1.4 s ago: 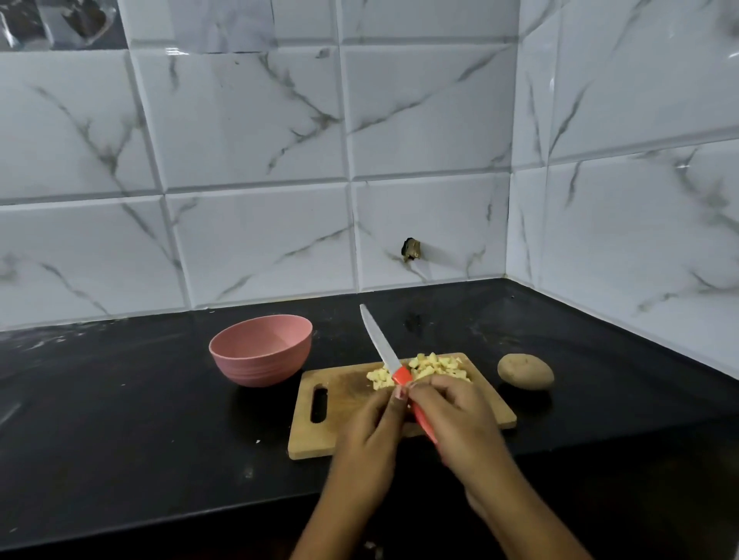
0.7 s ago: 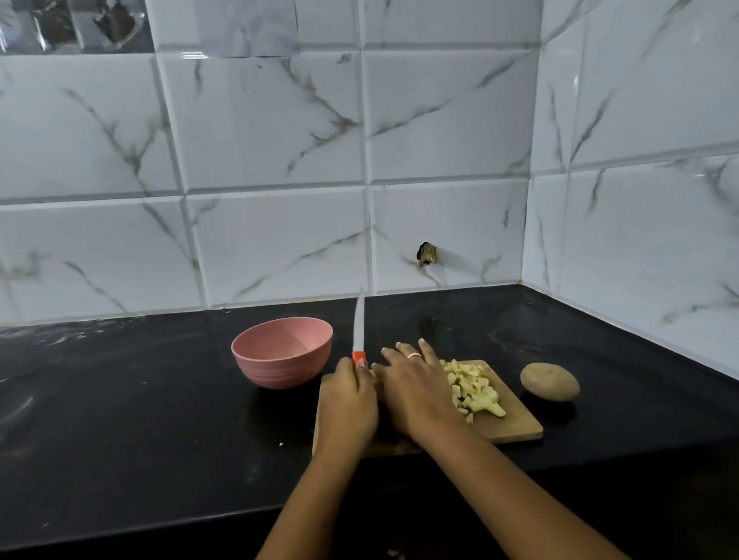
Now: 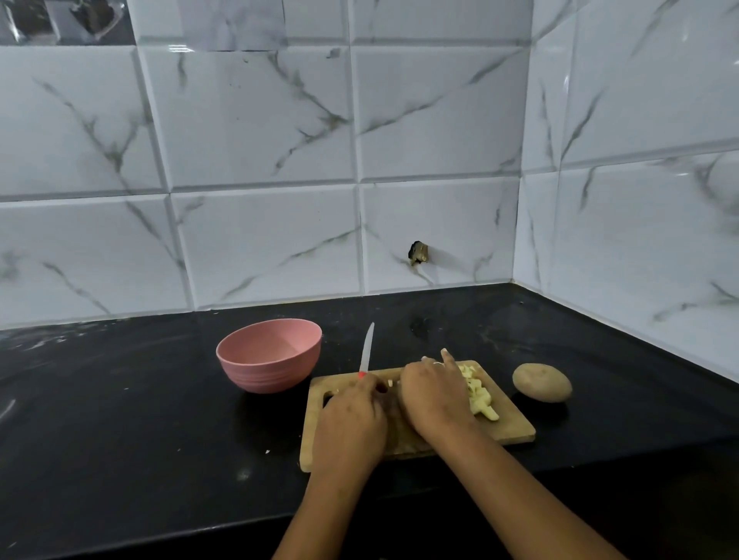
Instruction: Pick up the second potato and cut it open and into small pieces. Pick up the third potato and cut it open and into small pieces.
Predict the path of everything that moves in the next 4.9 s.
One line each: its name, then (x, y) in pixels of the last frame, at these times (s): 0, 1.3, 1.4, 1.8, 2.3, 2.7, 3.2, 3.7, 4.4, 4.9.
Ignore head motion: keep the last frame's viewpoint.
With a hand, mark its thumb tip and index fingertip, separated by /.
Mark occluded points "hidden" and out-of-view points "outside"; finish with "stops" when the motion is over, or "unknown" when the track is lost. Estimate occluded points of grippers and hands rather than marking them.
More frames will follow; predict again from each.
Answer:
knife with red handle: (363, 373) (370, 378) (372, 380) (377, 385) (381, 384) (382, 381) (391, 376) (384, 373) (372, 364) (395, 364)
potato: (542, 382) (542, 382) (542, 382) (542, 382) (542, 382) (542, 382) (542, 382) (551, 367) (397, 390) (393, 397)
pile of diced potato: (472, 391) (491, 389) (495, 391) (473, 387) (443, 381) (443, 380) (475, 393) stops
left hand: (367, 387)/(383, 377) (372, 392)/(381, 360) (373, 395)/(384, 360) (375, 400)/(386, 363) (376, 404)/(388, 365) (377, 396)/(392, 359) (387, 396)/(402, 356) (388, 397)/(400, 360) (375, 385)/(377, 329) (411, 403)/(359, 322)
right hand: (408, 376)/(409, 379) (413, 375)/(416, 383) (416, 374)/(417, 383) (422, 388)/(422, 388) (417, 384)/(414, 383) (419, 379)/(417, 380) (543, 346)/(536, 334) (527, 368)/(536, 342) (382, 387)/(374, 367) (401, 383)/(399, 378)

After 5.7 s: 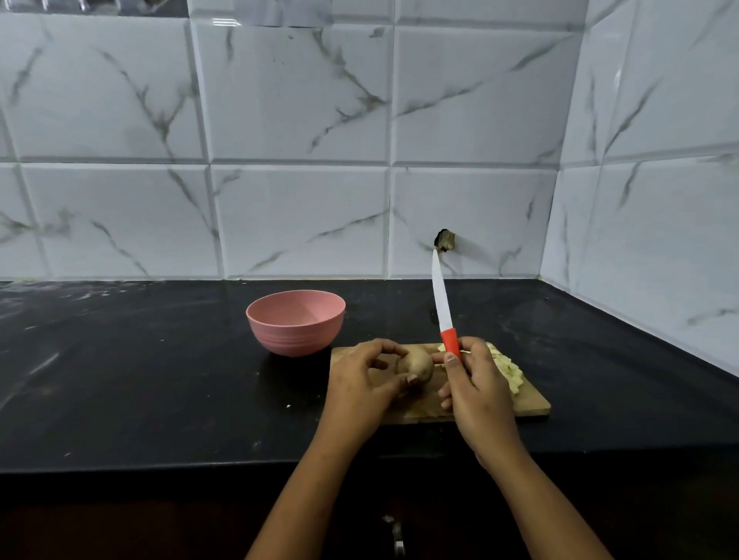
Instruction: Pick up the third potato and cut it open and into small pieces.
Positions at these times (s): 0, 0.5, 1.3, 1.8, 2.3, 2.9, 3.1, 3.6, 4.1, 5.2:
knife with red handle: (449, 335) (448, 361) (432, 340) (439, 343) (428, 343) (418, 339) (427, 345) (430, 345) (415, 342) (412, 353)
potato: (415, 365) (417, 355) (410, 340) (409, 345) (405, 347) (401, 346) (407, 347) (412, 347) (405, 344) (397, 339)
left hand: (414, 375)/(409, 351) (427, 358)/(418, 332) (407, 338)/(402, 318) (403, 338)/(401, 318) (401, 336)/(399, 319) (401, 335)/(397, 320) (408, 337)/(405, 323) (412, 336)/(410, 318) (404, 341)/(397, 320) (400, 323)/(388, 321)
right hand: (448, 349)/(442, 344) (453, 378)/(446, 360) (437, 339)/(431, 313) (442, 345)/(442, 360) (431, 361)/(427, 362) (423, 362)/(418, 350) (431, 369)/(427, 370) (440, 368)/(435, 382) (427, 377)/(423, 348) (426, 381)/(420, 383)

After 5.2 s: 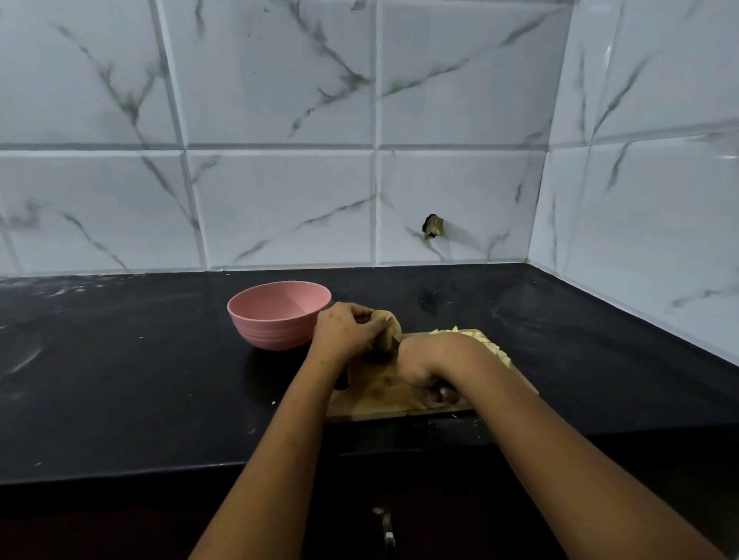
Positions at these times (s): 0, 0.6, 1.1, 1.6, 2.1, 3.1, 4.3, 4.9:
knife with red handle: (400, 344) (410, 356) (421, 368) (408, 341) (424, 332) (492, 295) (412, 363) (416, 381)
potato: (385, 331) (363, 337) (367, 361) (368, 361) (348, 352) (388, 371) stops
potato half: hidden (395, 353) (395, 353) (409, 360) (414, 356) (459, 340) stops
left hand: (387, 314)/(375, 312) (376, 335)/(364, 314) (360, 364)/(363, 333) (358, 371)/(367, 329) (339, 359)/(341, 327) (398, 388)/(403, 361) (393, 373)/(394, 354) (392, 372)/(393, 354)
right hand: (415, 373)/(408, 374) (403, 397)/(402, 380) (415, 378)/(410, 380) (395, 371)/(404, 333) (419, 340)/(420, 337) (471, 309)/(475, 318) (427, 403)/(425, 401) (440, 424)/(440, 433)

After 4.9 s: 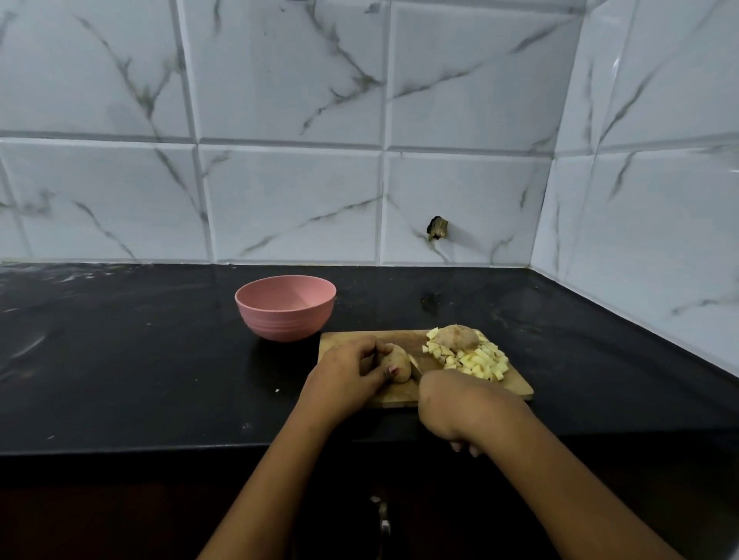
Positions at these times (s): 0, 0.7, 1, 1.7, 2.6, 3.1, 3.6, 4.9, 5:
knife with red handle: (417, 374) (420, 367) (407, 354) (417, 370) hidden hidden hidden (392, 355) (394, 355)
right hand: (438, 416)/(438, 426) (429, 389)/(426, 389) (424, 400)/(424, 377) (430, 390)/(425, 396) (431, 424)/(433, 429) (439, 413)/(438, 417) (406, 406)/(410, 394) (411, 396)/(403, 367) (415, 413)/(412, 387)

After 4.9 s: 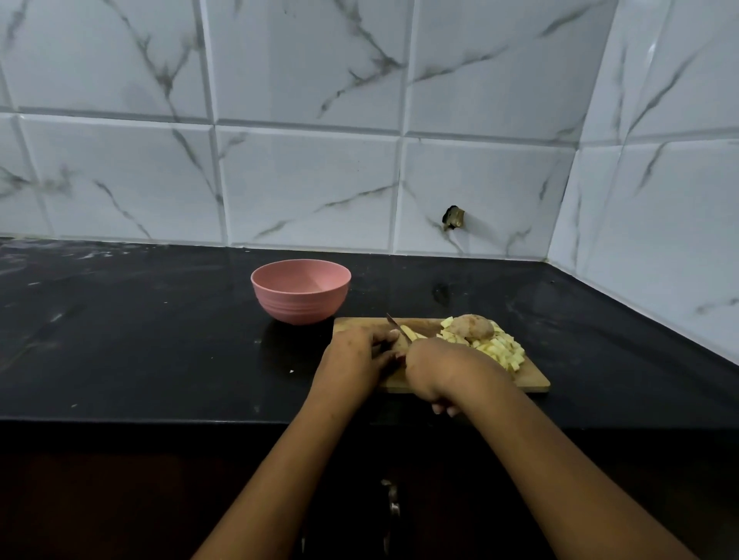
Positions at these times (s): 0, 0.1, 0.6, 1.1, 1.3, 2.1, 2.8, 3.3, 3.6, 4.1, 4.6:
knife with red handle: (408, 342) (410, 342) (420, 344) (432, 345) (419, 353) (409, 357) (424, 378) (445, 342) (449, 339) (445, 346) (454, 369)
right hand: (425, 383)/(417, 354) (429, 400)/(426, 374) (435, 401)/(434, 399) (434, 353)/(437, 374) (422, 364)/(423, 387) (415, 376)/(418, 383) (440, 402)/(441, 412) (441, 340)/(434, 342) (448, 345)/(449, 332) (447, 348)/(446, 335) (456, 369)/(450, 342)

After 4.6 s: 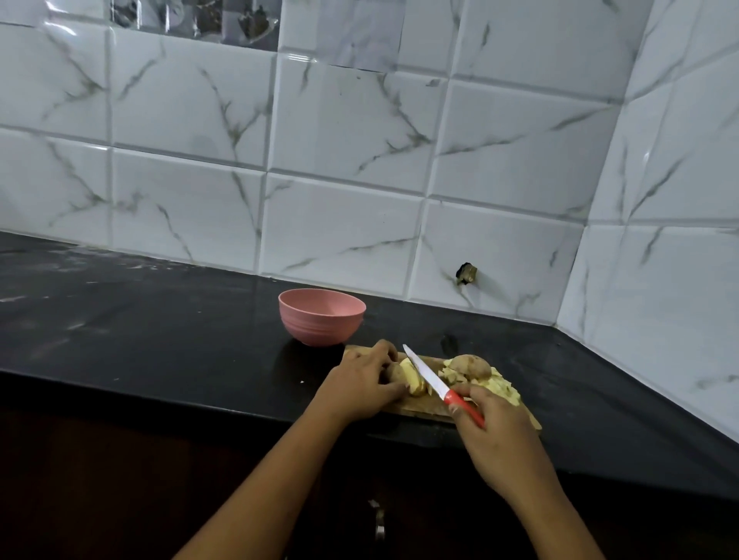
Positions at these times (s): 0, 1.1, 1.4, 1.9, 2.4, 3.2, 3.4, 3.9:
knife with red handle: (449, 396) (420, 390) (418, 386) (397, 376) (400, 380) (408, 386) (405, 382) (410, 402)
left hand: (404, 380)/(398, 357) (397, 374)/(396, 359) (395, 372)/(393, 359) (389, 371)/(390, 350) stops
right hand: (451, 395)/(448, 372) (421, 386)/(413, 361) (419, 381)/(415, 350) (399, 409)/(399, 366) (413, 416)/(406, 395) (411, 381)/(401, 363) (404, 379)/(395, 361) (409, 404)/(397, 384)

